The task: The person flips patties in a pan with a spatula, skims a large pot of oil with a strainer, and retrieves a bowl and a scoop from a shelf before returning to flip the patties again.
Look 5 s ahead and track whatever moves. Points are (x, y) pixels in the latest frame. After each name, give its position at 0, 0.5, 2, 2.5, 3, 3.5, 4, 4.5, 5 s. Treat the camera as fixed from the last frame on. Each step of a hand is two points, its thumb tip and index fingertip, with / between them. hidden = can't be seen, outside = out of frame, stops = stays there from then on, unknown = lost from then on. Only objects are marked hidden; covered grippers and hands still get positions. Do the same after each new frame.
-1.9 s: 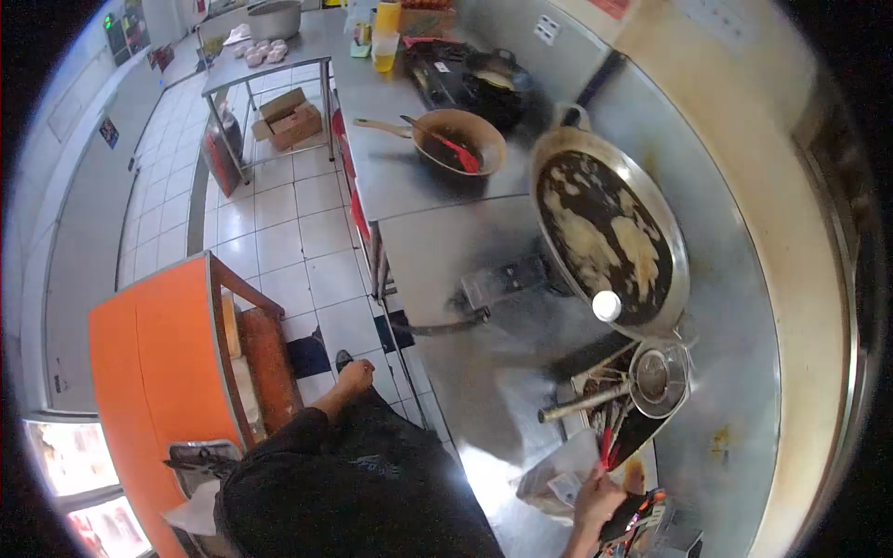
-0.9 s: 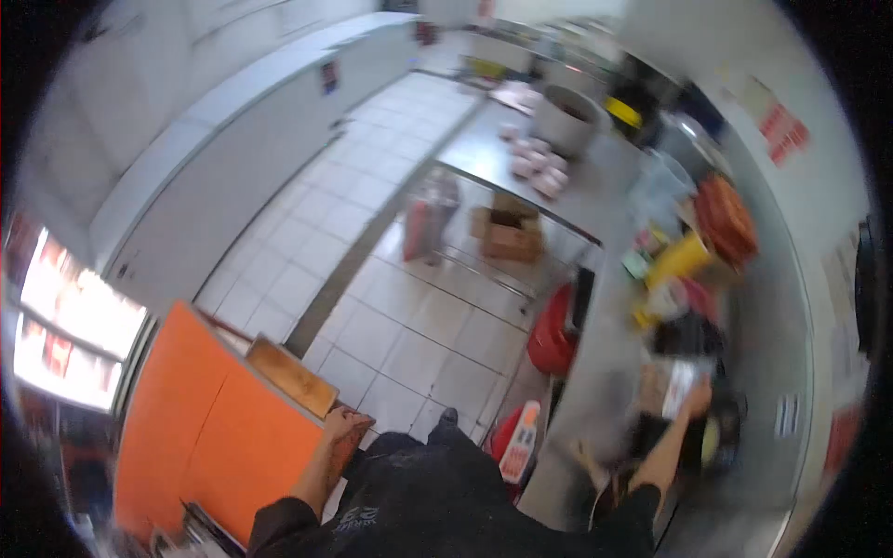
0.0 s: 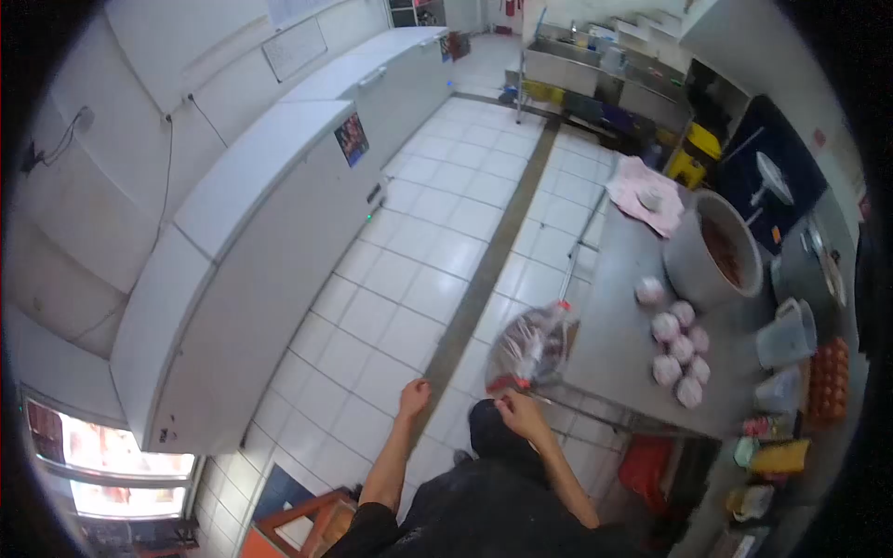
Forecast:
pink plastic scoop: hidden hidden outside outside outside outside outside (468, 32) (481, 31)
left hand: (425, 382)/(427, 380) (374, 320)/(376, 322) (443, 66)/(441, 69) (467, 32)/(466, 35) (449, 28)/(450, 30) (443, 17)/(443, 18) outside (467, 29)/(470, 31) (480, 27)/(483, 30)
right hand: (498, 400)/(502, 397) (450, 180)/(453, 183) (502, 66)/(502, 68) (492, 27)/(494, 29) outside outside outside (431, 22)/(429, 22) (428, 20)/(427, 21)

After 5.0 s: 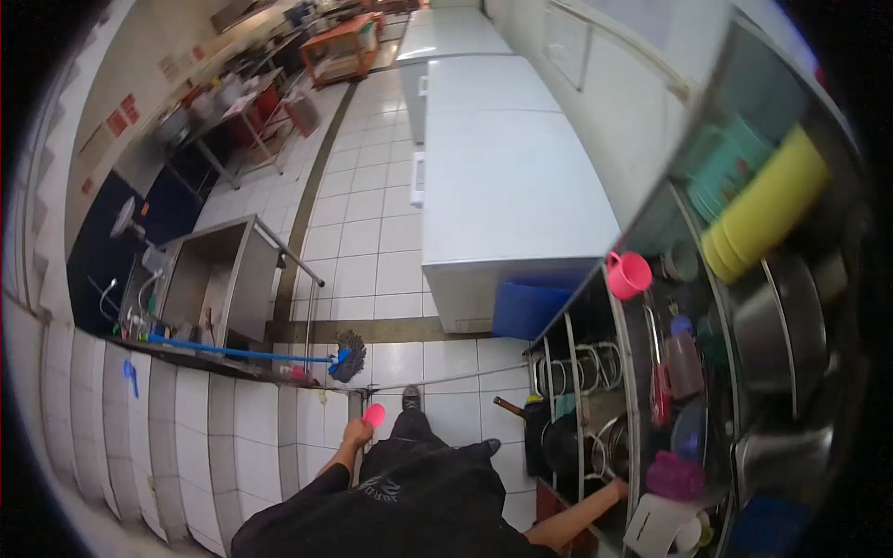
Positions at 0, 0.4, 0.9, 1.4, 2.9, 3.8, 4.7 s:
pink plastic scoop: (374, 417) (348, 351) (319, 273) (314, 271) (318, 41) (331, 34) hidden
stainless steel bowl: (611, 449) (534, 400) (357, 230) (333, 143) (324, 53) (332, 34) hidden
left hand: (370, 417)/(367, 420) (339, 352)/(340, 355) (314, 270)/(314, 276) (310, 267)/(307, 271) (311, 40)/(312, 40) (282, 62)/(281, 64) (289, 40)/(290, 41)
right hand: (627, 463)/(631, 466) (536, 427)/(538, 420) (353, 209)/(358, 212) (342, 126)/(345, 128) (326, 48)/(327, 50) (329, 34)/(329, 36) (301, 30)/(302, 31)

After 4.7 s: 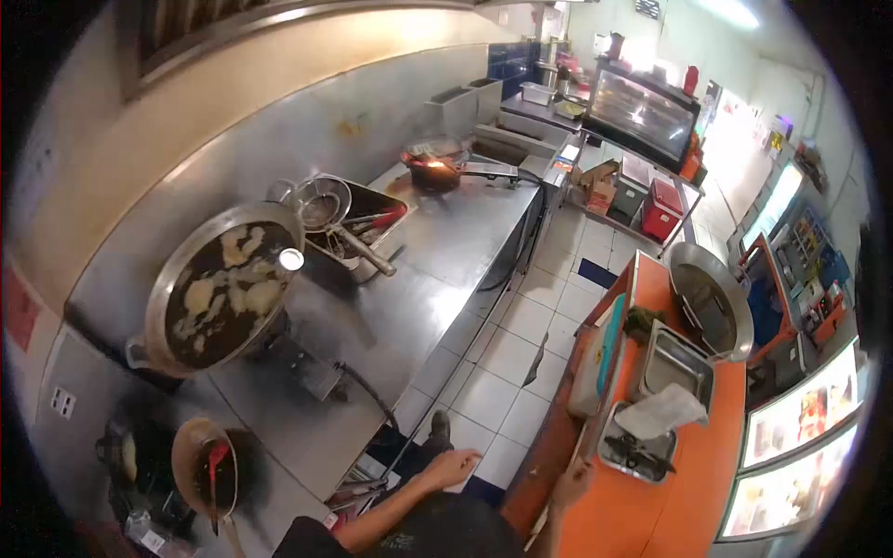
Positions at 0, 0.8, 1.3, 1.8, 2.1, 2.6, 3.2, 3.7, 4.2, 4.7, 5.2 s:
browned meat patty: hidden hidden hidden hidden hidden hidden hidden (441, 125) (428, 132) (420, 150) (420, 150)
left hand: (472, 459)/(477, 453) (489, 227)/(490, 226) (496, 215)/(495, 216) (435, 150)/(433, 151) (438, 149)/(428, 148) (435, 143)/(430, 143) (436, 146)/(431, 145) (432, 133)/(428, 135) (428, 143)/(423, 141) (428, 144)/(423, 137) (429, 149)/(424, 149)
right hand: (578, 461)/(580, 462) (531, 180)/(529, 189) (518, 172)/(515, 181) (520, 172)/(518, 183) (524, 177)/(520, 185) (449, 158)/(445, 167) stops

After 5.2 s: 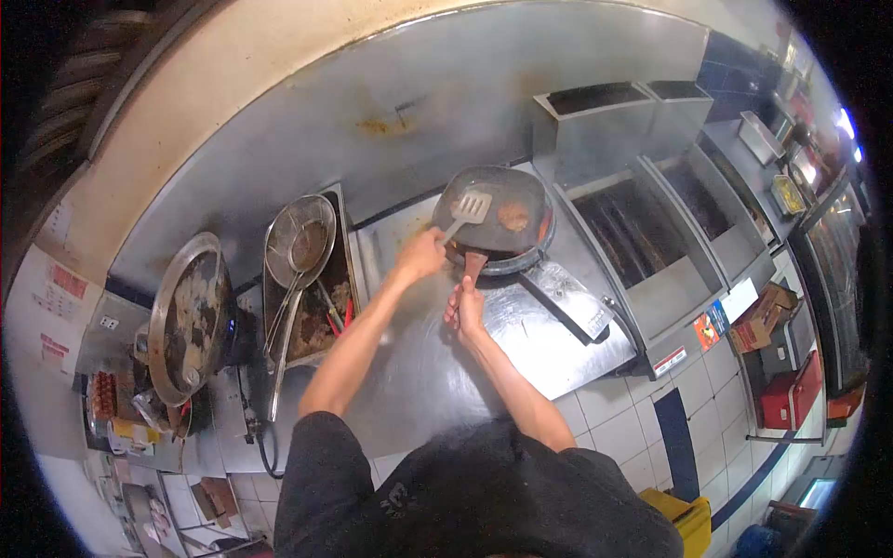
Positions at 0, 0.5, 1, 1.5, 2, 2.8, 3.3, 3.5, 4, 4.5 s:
slotted spatula: (462, 220) (471, 225) (493, 217) (472, 201) (500, 231) (494, 225) (500, 233) (499, 236) (501, 235) (490, 221)
browned meat patty: (513, 216) (513, 216) (519, 204) (493, 192) (521, 222) stops
left hand: (438, 243)/(440, 230) (436, 245)/(442, 231) (469, 230)/(474, 219) (433, 238)/(440, 217) (473, 255)/(476, 242) (473, 266)/(474, 243) (473, 273)/(476, 253) (471, 275)/(474, 255) (471, 272)/(472, 254) (463, 251)/(464, 237)

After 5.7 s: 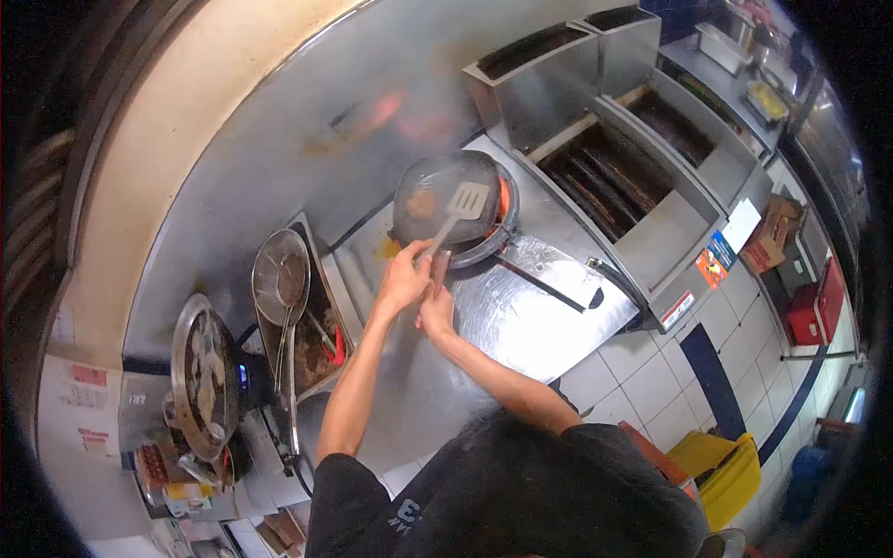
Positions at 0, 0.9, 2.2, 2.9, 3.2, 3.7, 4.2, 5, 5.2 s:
slotted spatula: (455, 216) (455, 216) (463, 215) (465, 217) (466, 218) (467, 218) (467, 219) (472, 217) (477, 214)
left hand: (428, 254)/(430, 239) (428, 254)/(428, 241) (435, 253)/(437, 239) (435, 256)/(437, 241) (436, 255)/(437, 240) (438, 255)/(439, 240) (438, 255)/(439, 241) (441, 254)/(442, 239) (446, 256)/(446, 244)
right hand: (427, 274)/(421, 287) (429, 275)/(421, 281) (606, 285)/(596, 293) stops

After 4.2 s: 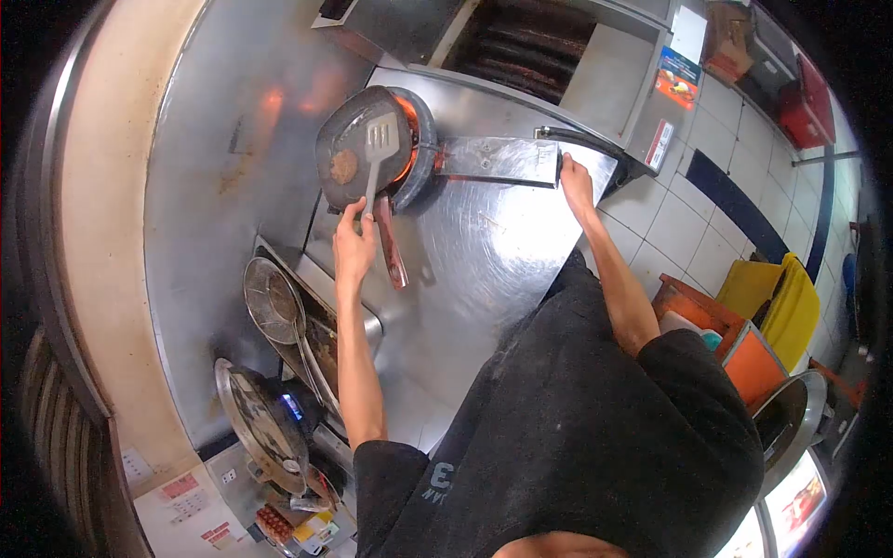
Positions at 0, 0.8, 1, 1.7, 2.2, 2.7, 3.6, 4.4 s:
black burner knob: (561, 167) (573, 156) (572, 153) (573, 148) (571, 148) (570, 148) (567, 153) (565, 157)

